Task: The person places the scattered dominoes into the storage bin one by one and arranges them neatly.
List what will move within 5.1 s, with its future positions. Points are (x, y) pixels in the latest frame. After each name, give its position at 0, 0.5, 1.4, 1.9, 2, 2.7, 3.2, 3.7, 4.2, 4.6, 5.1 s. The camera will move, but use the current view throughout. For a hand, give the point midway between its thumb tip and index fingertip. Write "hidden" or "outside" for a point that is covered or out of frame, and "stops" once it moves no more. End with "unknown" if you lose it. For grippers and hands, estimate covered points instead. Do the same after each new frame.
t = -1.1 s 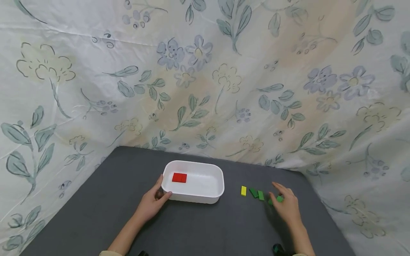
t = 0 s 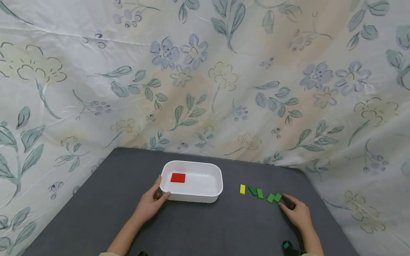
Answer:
green domino: (277, 198) (277, 198) (278, 197) (280, 195) (281, 194) (278, 183) (261, 180) (243, 177) (222, 178) (208, 175) (199, 172)
right hand: (283, 201) (282, 200) (281, 200) (284, 197) (285, 196) (282, 185) (264, 182) (245, 179) (224, 179) (210, 177) (200, 173)

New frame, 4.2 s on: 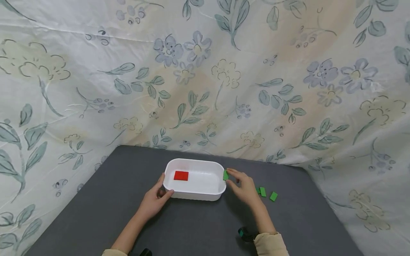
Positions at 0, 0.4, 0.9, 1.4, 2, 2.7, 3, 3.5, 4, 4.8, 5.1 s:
green domino: (226, 176) (212, 173) (202, 170) (195, 172) (192, 174) stops
right hand: (228, 177) (214, 174) (204, 170) (197, 172) (193, 175) (192, 176) (192, 176) (191, 177) (191, 177) (207, 170) (224, 174)

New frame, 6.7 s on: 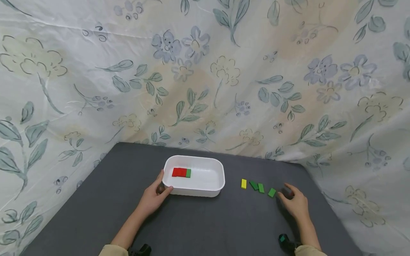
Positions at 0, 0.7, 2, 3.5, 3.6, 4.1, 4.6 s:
green domino: (272, 193) (272, 193) (276, 187) (249, 175) (245, 174) (226, 168) (211, 165)
right hand: (284, 190) (279, 192) (280, 190) (252, 176) (248, 175) (230, 170) (215, 167)

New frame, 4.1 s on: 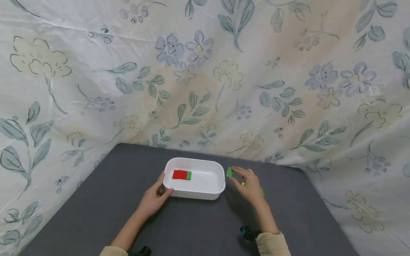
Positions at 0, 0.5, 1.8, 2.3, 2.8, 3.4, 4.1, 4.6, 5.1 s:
green domino: (229, 172) (214, 169) (197, 174) (195, 176) stops
right hand: (232, 174) (217, 171) (199, 175) stops

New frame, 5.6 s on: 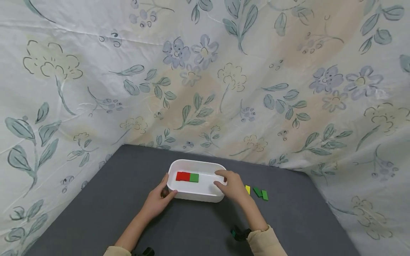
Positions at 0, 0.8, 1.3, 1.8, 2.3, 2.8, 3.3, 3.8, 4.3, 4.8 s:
green domino: (265, 195) (265, 195) (265, 195) (265, 195) (264, 195) (263, 193) (267, 190) (271, 178) (265, 181) (255, 185)
right hand: (216, 179) (257, 181) (272, 188) (270, 195) (268, 196) (267, 195) (270, 192) (274, 180) (269, 183) (258, 185)

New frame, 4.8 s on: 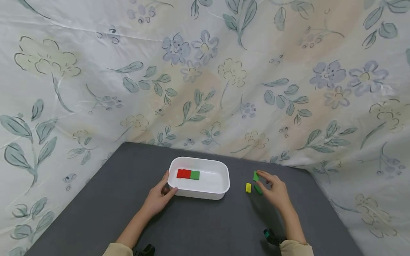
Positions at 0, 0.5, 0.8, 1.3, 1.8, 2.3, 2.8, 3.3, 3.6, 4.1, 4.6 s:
green domino: (256, 176) (243, 174) (234, 173) (222, 171) (211, 169) (206, 168) (204, 169) (202, 173) stops
right hand: (258, 178) (246, 176) (237, 175) (224, 173) (213, 170) (208, 170) (205, 171) (204, 174) stops

